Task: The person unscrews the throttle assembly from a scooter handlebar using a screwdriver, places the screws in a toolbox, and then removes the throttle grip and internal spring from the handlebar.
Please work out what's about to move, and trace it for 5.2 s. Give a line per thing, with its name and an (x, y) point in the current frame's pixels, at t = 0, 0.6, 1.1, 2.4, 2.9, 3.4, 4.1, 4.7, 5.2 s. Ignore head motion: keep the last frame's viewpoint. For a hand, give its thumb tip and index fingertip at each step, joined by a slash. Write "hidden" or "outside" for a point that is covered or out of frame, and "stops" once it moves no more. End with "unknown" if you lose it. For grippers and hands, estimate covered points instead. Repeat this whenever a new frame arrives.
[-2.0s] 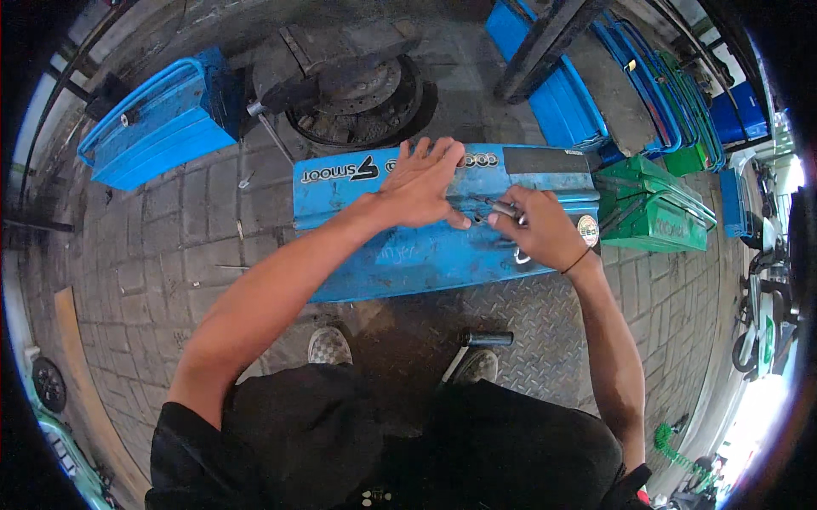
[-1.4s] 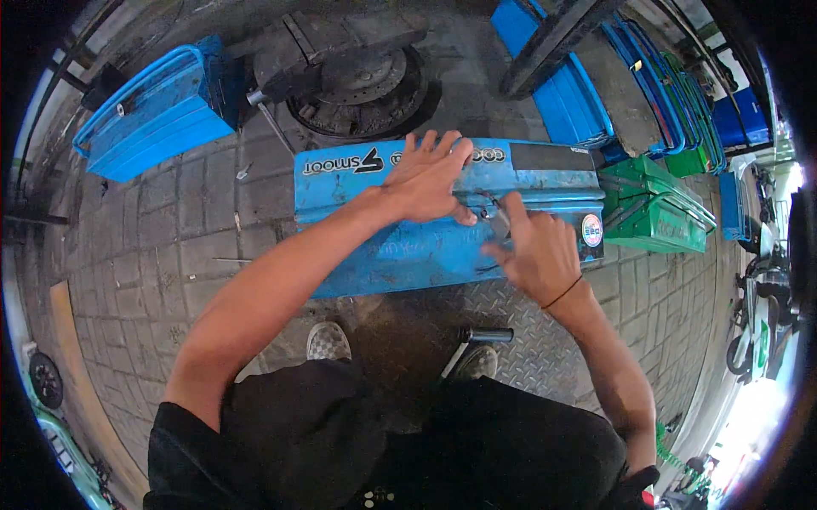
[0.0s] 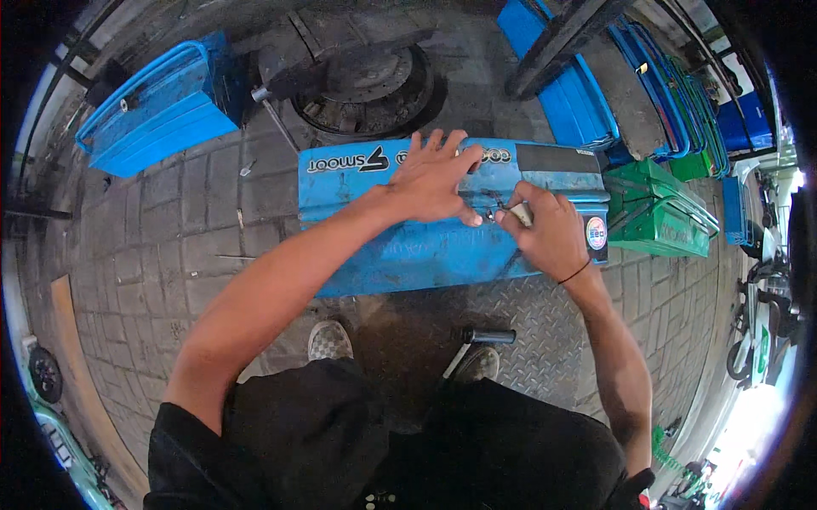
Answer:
blue cantilever toolbox with stickers: (447, 219) (447, 219) (447, 219) (447, 219) (447, 219) (447, 219) (450, 217) (458, 218) (457, 239)
padlock with keys and carabiner: (517, 214) (514, 211) (502, 211) (521, 221) (514, 227) (509, 217) (509, 217) (595, 107) (569, 215)
left hand: (472, 227)/(469, 170) (473, 223)/(470, 167) (465, 209)/(462, 167) (459, 218)/(474, 168) (459, 210)/(469, 164) (321, 224)/(296, 201) (312, 241)/(299, 237) (303, 270)/(286, 285) (338, 224)/(369, 171)
right hand: (502, 218)/(519, 210) (498, 209)/(513, 205) (494, 208)/(507, 204) (504, 208)/(519, 217) (501, 209)/(514, 216) (494, 207)/(511, 214) (492, 203)/(512, 206) (599, 85)/(597, 87) (576, 209)/(575, 192)

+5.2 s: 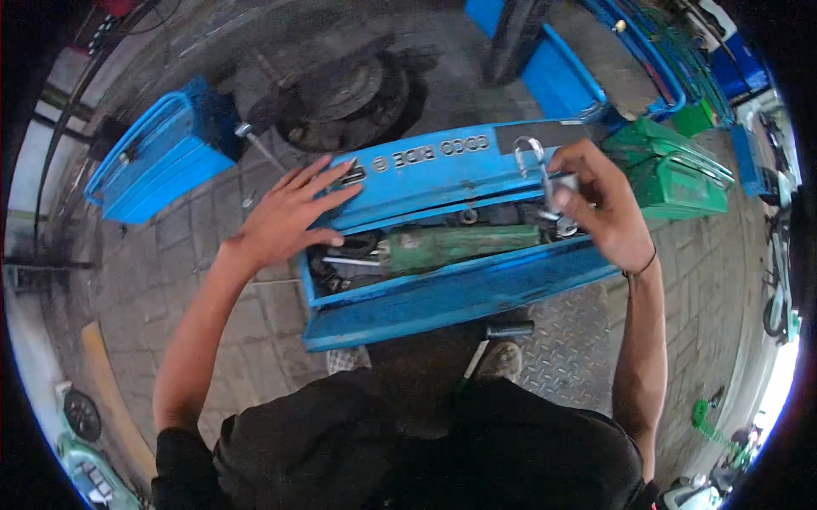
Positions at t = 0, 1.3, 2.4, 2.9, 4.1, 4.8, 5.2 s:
blue cantilever toolbox with stickers: (453, 236) (462, 258) (455, 262) (471, 252) stops
padlock with keys and carabiner: (557, 191) (406, 370) hidden hidden hidden hidden hidden
long screwdriver with green and black handle: hidden hidden hidden (417, 245) (398, 178) (405, 177) (429, 177)
dark cylindrical metal socket: (509, 329) hidden hidden hidden hidden (551, 372) (621, 315)
slim white tool with green end: (474, 362) hidden hidden hidden hidden (514, 388) (569, 314)
left hand: (331, 238)/(352, 183) (335, 138)/(344, 102) (391, 219)/(404, 173) (395, 254)/(405, 212) (370, 250)/(358, 270) (379, 253)/(366, 274) (395, 256)/(383, 274)
right hand: (555, 182)/(554, 165) (551, 367)/(545, 360) (466, 236)/(453, 218) (460, 238)/(451, 232) (478, 359)/(474, 343) (535, 389)/(528, 373) (596, 338)/(605, 314)

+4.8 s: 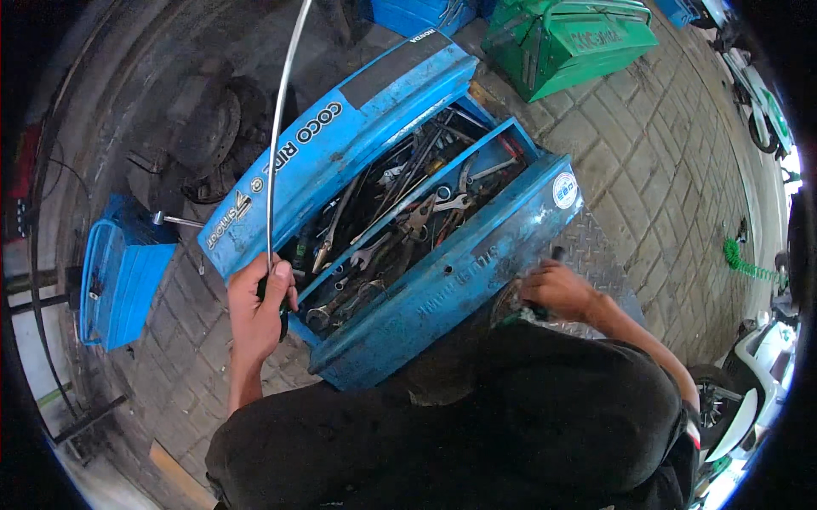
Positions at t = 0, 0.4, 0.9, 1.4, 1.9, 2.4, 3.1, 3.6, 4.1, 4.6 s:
long screwdriver with green and black handle: (272, 185) (289, 173) (228, 176) (282, 162) hidden outside (739, 436) hidden hidden hidden
dark cylindrical metal socket: (546, 283) (579, 197) (547, 157) (615, 277) (656, 501) outside (711, 473) (772, 364) (753, 361) (738, 358)
slim white tool with green end: (517, 315) (520, 221) (482, 177) (482, 177) hidden hidden hidden hidden hidden hidden
left hand: (283, 262)/(287, 285) (296, 258)/(299, 278) (264, 263)/(272, 283) (248, 266)/(242, 298) unknown
right hand: (535, 308)/(519, 295) (557, 235)/(550, 206) (522, 187)/(529, 139) (615, 286)/(635, 247) (657, 509)/(665, 501) outside (709, 481)/(710, 475) (775, 362)/(771, 359) (743, 354)/(738, 356) (773, 323)/(767, 325)

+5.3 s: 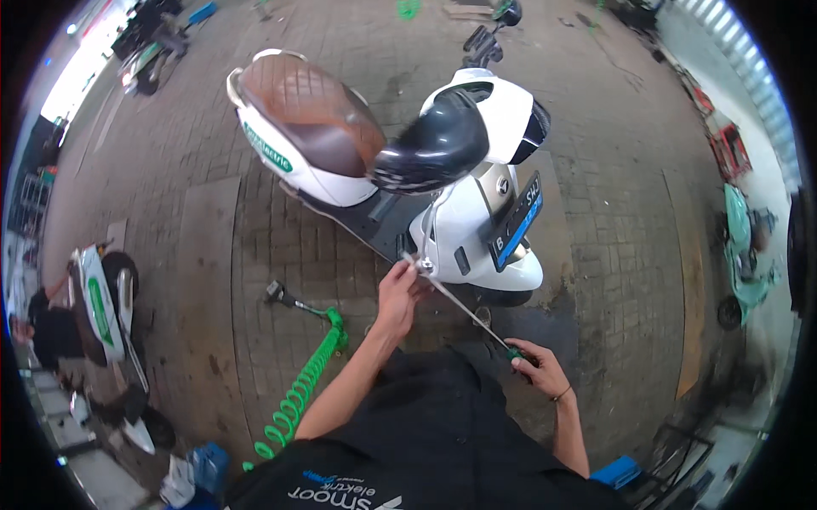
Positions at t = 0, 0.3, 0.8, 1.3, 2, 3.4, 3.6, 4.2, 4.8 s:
long screwdriver with green and black handle: (470, 315) (493, 271) (491, 254) (492, 253) (484, 254) (490, 252) (492, 255) (495, 250) (489, 255)
left hand: (410, 266)/(418, 257) (434, 217)/(428, 201) (434, 200)/(413, 184) (439, 206)/(416, 186) (395, 145)/(395, 173) (474, 229)/(475, 234) (474, 223)/(477, 227) (473, 219)/(476, 224) (364, 248)/(365, 244)
right hand: (509, 364)/(502, 346) (535, 318)/(527, 301) (529, 296)/(517, 283) (537, 288)/(514, 283) (538, 287)/(512, 285) (537, 303)/(529, 283) (550, 289)/(530, 306) (551, 301)/(542, 290) (554, 293)/(543, 286)

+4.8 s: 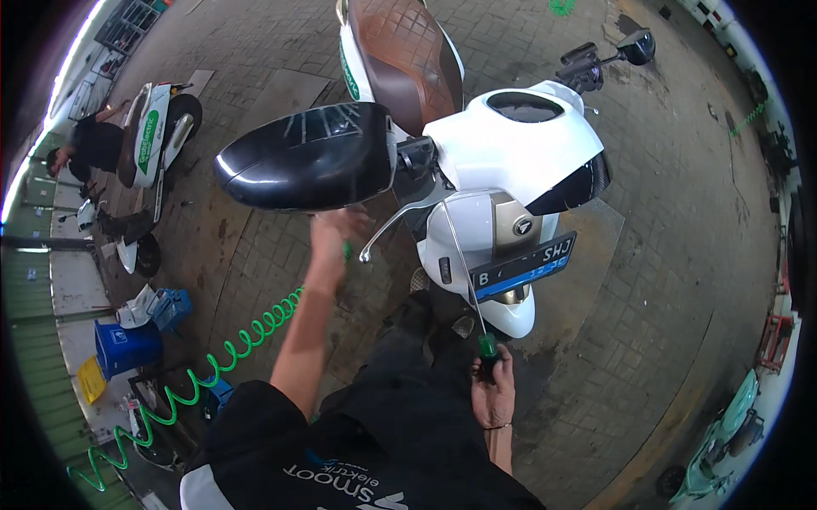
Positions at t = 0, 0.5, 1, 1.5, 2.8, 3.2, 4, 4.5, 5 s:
long screwdriver with green and black handle: (470, 283) (469, 286) (467, 288) (474, 286) (477, 289) (478, 286) (496, 280) (492, 278) (476, 285)
left hand: (353, 207)/(360, 203) (395, 176)/(384, 161) (391, 160)/(390, 172) (355, 150)/(353, 151) (468, 236)/(474, 237) (469, 233)/(472, 244) (483, 232)/(492, 236) (476, 232)/(485, 237) (464, 226)/(469, 234)
right hand: (500, 362)/(500, 347) (503, 359)/(498, 346) (498, 360)/(489, 346) (505, 357)/(494, 348) (492, 366)/(495, 349) (492, 365)/(499, 337) (493, 307)/(496, 303) (509, 325)/(501, 326) (500, 345)/(481, 344)

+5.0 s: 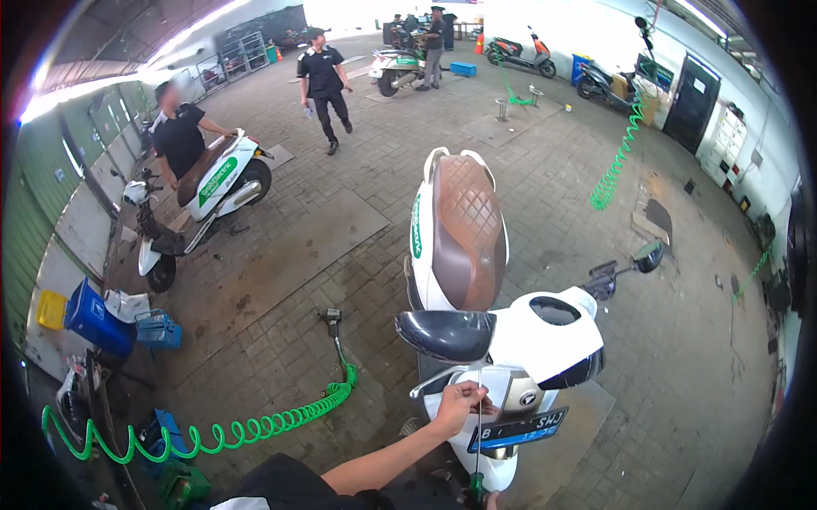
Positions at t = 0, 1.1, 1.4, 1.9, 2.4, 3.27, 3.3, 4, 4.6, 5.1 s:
long screwdriver with green and black handle: (479, 436) (482, 432) (477, 438) (494, 429) (491, 425) (496, 427) (499, 426) (498, 426) (508, 433) (512, 431)
left hand: (484, 389)/(486, 396) (470, 342)/(476, 343) (466, 346)/(473, 347) (489, 381)/(499, 382) (484, 367)/(493, 367) (508, 363)/(512, 368) (501, 362)/(505, 367) (497, 387)/(496, 393) (507, 384)/(507, 393) (510, 382)/(512, 391)
right hand: (484, 488)/(466, 484) (479, 491)/(492, 481) (476, 498)/(489, 487) (492, 494)/(508, 477) (497, 492)/(511, 477) (528, 490)/(526, 474) (521, 491)/(518, 476) (496, 494)/(518, 482) (499, 449)/(497, 446) (506, 445)/(505, 443)

